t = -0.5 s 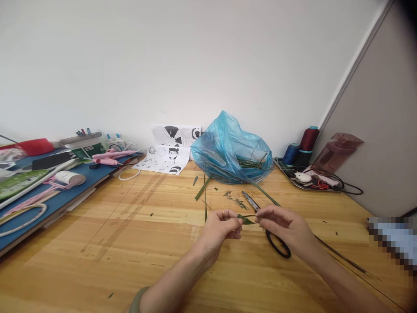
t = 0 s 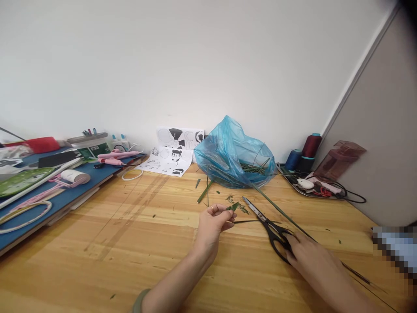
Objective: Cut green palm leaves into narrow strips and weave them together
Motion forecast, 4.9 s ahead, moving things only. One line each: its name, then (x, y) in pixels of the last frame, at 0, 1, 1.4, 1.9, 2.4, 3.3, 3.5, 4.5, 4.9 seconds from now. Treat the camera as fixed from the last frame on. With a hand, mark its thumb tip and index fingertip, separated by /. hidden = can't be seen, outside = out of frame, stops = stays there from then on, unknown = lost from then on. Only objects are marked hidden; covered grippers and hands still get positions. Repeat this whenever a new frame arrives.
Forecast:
black-handled scissors: (268, 225) (258, 241) (254, 231) (257, 232) (259, 226) (262, 213) stops
small woven palm leaf piece: (234, 207) (233, 203) (232, 203) (233, 204) (241, 211) (248, 223) (247, 224) (249, 229) (251, 230)
left hand: (234, 210)/(229, 213) (232, 209)/(229, 213) (232, 210)/(228, 211) (232, 208)/(228, 210) (240, 216)/(239, 215) (254, 228)/(249, 229) (252, 229)/(250, 232) (253, 235)/(251, 235) (252, 236)/(251, 234)
right hand: (293, 248)/(285, 242) (258, 258)/(267, 263) (264, 253)/(269, 269) (264, 262)/(276, 271) unknown

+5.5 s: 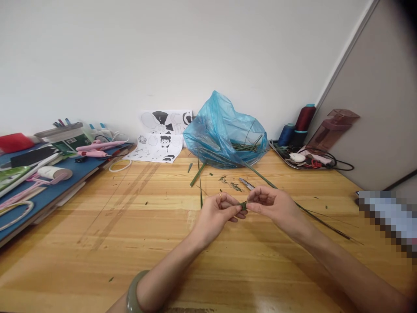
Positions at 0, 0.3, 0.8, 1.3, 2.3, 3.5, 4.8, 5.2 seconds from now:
left hand: (244, 205)/(242, 209) (243, 209)/(241, 209) (244, 208)/(242, 209) (243, 207)/(241, 209) (241, 204)/(240, 204) (245, 208)/(242, 203) (244, 208)/(243, 197) (241, 207)/(248, 202)
right hand: (247, 206)/(248, 202) (246, 207)/(245, 206) (249, 208)/(249, 208) (250, 208)/(249, 207) (246, 206)/(248, 208) (245, 205)/(243, 203) (245, 201)/(244, 208) (242, 202)/(241, 209)

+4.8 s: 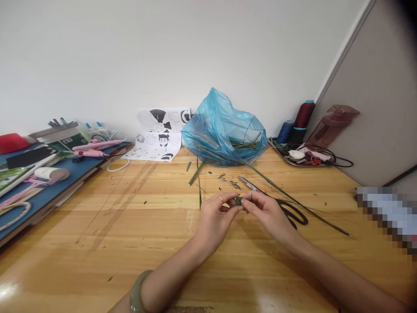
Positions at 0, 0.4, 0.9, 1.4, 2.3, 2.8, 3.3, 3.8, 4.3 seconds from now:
small woven palm leaf piece: (238, 201) (237, 202) (248, 184) (260, 157) hidden hidden hidden hidden hidden
long green palm leaf: (291, 198) (291, 198) (291, 198) (291, 198) (286, 181) (291, 178) (279, 165) (266, 156) (278, 139)
short tapered palm leaf piece: (200, 192) (200, 192) (200, 192) (200, 192) (195, 201) (204, 211) stops
left hand: (243, 207)/(242, 195) (240, 205)/(246, 200) (230, 196)/(236, 197) (238, 205)/(239, 213) (200, 183)/(196, 189) (201, 171)/(196, 165) (237, 155)/(235, 155) (222, 151)/(219, 152) (229, 132)/(227, 133)
right hand: (244, 200)/(243, 207) (241, 200)/(240, 207) (252, 184)/(248, 186) (265, 155)/(266, 157) (282, 189)/(284, 187) (295, 183)/(297, 187) (276, 191)/(276, 201) (277, 177)/(271, 181) (297, 169)/(293, 167)

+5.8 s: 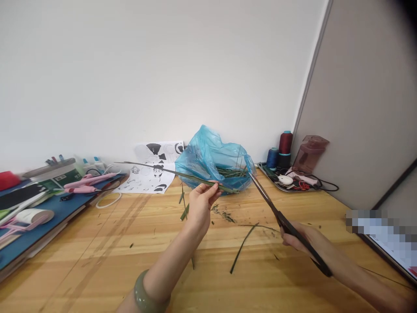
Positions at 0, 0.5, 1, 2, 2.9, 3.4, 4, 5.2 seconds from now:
black-handled scissors: (283, 222) (256, 179) (262, 186) (245, 216) (249, 214) (262, 189) (272, 187) (263, 181)
long green palm leaf: (182, 175) (214, 173) (215, 185) (166, 201) (175, 185) (238, 177) (266, 182) (255, 186)
left hand: (219, 184)/(218, 183) (241, 192)/(237, 193) (238, 194)/(234, 197) (217, 181)/(213, 179) (226, 185)/(222, 182) (254, 227)/(247, 225) (256, 216)/(252, 216) (252, 213)/(252, 220)
right hand: (278, 234)/(286, 243) (245, 204)/(247, 204) (250, 206)/(252, 205) (237, 226)/(241, 225) (242, 225)/(259, 235) (249, 211)/(249, 213) (257, 205)/(258, 215) (257, 210)/(260, 220)

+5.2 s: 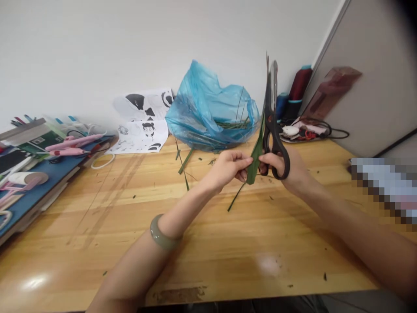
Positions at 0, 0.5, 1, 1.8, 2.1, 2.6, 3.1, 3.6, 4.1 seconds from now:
black-handled scissors: (272, 123) (266, 127) (275, 127) (267, 135) (265, 139) (258, 142) (258, 143) (262, 140) (269, 136)
long green palm leaf: (262, 130) (253, 138) (262, 137) (232, 127) (227, 132) (228, 136) (231, 137) (236, 138) (256, 150)
left hand: (255, 161)/(254, 168) (252, 166)/(250, 170) (253, 158)/(257, 165) (256, 163)/(250, 164) (250, 156)/(242, 160) (254, 155)/(247, 165) (249, 155)/(242, 159) (251, 153)/(245, 163) (265, 173)/(252, 178)
right hand: (260, 158)/(262, 167) (254, 157)/(256, 163) (258, 154)/(260, 162) (251, 165)/(250, 162) (250, 165)/(250, 166) (247, 165)/(253, 172) (248, 167)/(251, 169) (249, 164)/(252, 170) (254, 159)/(256, 163)

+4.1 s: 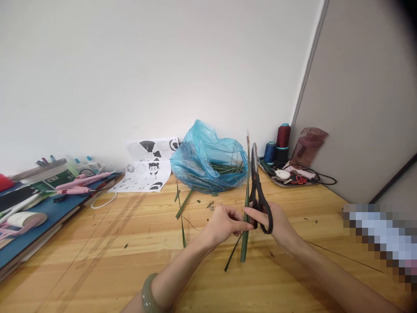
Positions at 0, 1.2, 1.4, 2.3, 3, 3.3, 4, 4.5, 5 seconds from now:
black-handled scissors: (257, 187) (258, 193) (256, 192) (256, 192) (256, 190) (258, 190) (273, 185) (326, 171) (275, 180)
long green palm leaf: (247, 200) (251, 197) (250, 197) (245, 207) (247, 230) (247, 224) (255, 221) (299, 180) (256, 202)
narrow palm leaf strip: hidden hidden hidden hidden hidden hidden hidden (185, 208) (206, 226)
left hand: (256, 226)/(246, 230) (250, 218)/(241, 212) (254, 222)/(245, 215) (243, 206)/(243, 215) (244, 207)/(244, 214) (247, 211)/(243, 211) (229, 198)/(228, 199) (184, 180)/(183, 179) (255, 228)/(256, 223)
right hand: (245, 209)/(249, 213) (249, 210)/(251, 217) (248, 213)/(251, 221) (248, 212)/(250, 218) (248, 216)/(250, 219) (250, 213)/(248, 215) (260, 198)/(259, 197) (295, 177)/(299, 174) (258, 200)/(256, 197)

